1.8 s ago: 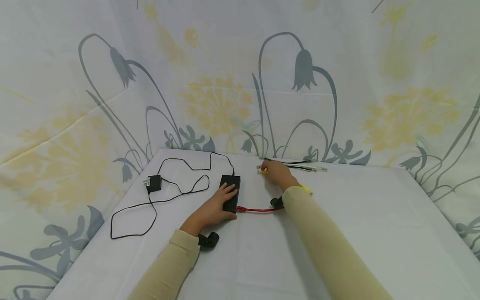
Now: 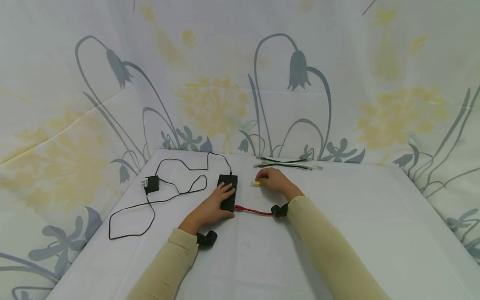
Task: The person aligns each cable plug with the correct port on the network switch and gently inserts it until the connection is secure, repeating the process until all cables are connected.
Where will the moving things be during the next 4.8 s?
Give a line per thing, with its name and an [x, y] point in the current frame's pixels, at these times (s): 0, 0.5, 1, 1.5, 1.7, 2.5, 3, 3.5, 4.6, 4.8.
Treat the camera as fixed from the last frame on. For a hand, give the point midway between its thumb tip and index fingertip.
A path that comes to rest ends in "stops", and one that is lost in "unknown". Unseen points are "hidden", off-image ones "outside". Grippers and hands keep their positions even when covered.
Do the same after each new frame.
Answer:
yellow ethernet cable: [257, 183] [257, 186] [256, 183] [292, 179] [291, 177] [290, 191] [289, 192] [287, 194] stops
right hand: [260, 180] [260, 184] [258, 184] [255, 182] [255, 184] [253, 191] [254, 191] [252, 196] [251, 203] [250, 203]

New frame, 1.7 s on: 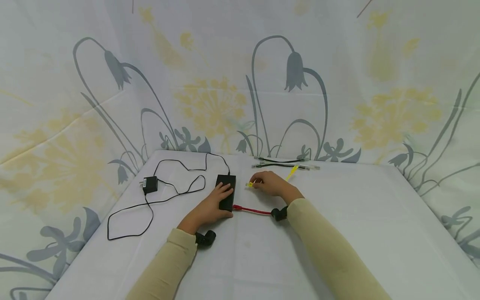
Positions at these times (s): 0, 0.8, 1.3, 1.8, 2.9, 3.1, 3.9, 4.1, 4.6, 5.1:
yellow ethernet cable: [289, 177] [288, 191] [286, 192] [284, 193] [282, 194] [282, 194] [281, 194] [281, 194] stops
right hand: [253, 184] [251, 190] [252, 191] [250, 195] [249, 202] [248, 203] stops

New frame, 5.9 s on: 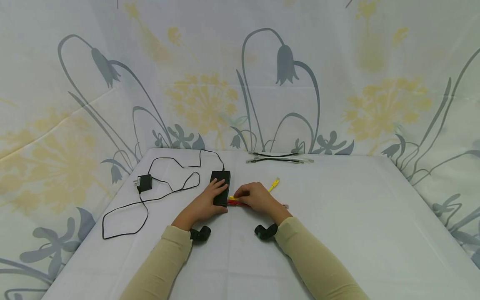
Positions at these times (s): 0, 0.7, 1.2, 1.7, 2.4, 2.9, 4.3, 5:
yellow ethernet cable: [271, 189] [269, 189] [268, 189] [269, 188] [269, 189] [269, 189] [272, 185] [256, 199]
right hand: [238, 198] [237, 198] [236, 197] [236, 198] [235, 201] [235, 201] [236, 195] [242, 175]

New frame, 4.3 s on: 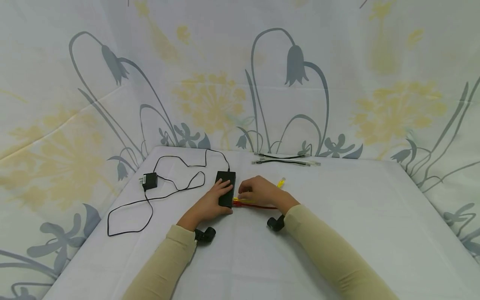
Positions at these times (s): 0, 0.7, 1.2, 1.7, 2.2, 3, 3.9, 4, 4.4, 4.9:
yellow ethernet cable: [277, 187] [261, 200] stops
black ethernet cable: [282, 160] [282, 160] [282, 160] [282, 161] [282, 161] [283, 165] [284, 167] [283, 167] [283, 169] [280, 170]
right hand: [241, 196] [247, 176] [251, 167] [254, 166] [255, 166] [262, 168] [259, 172] [259, 172] [257, 172] [254, 173]

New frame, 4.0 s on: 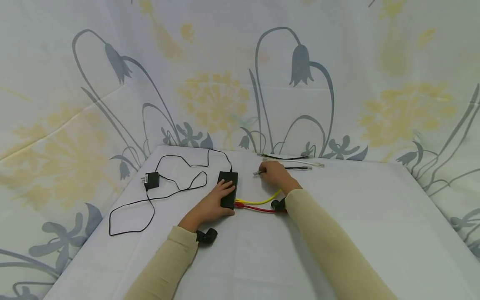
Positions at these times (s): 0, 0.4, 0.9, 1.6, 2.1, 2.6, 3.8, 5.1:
black ethernet cable: [287, 168] [286, 170] [283, 171] [282, 177] [282, 181] [286, 186] [286, 189] [283, 194]
right hand: [262, 173] [260, 173] [257, 174] [256, 181] [255, 183] [256, 185] [254, 190] [248, 196]

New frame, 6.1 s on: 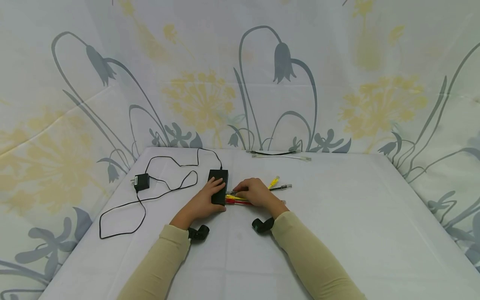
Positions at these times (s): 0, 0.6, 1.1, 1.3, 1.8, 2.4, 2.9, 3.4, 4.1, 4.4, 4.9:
black ethernet cable: [271, 189] [270, 190] [270, 190] [269, 190] [269, 189] [268, 190] [269, 190] [271, 193] [273, 193] [279, 194] [285, 194]

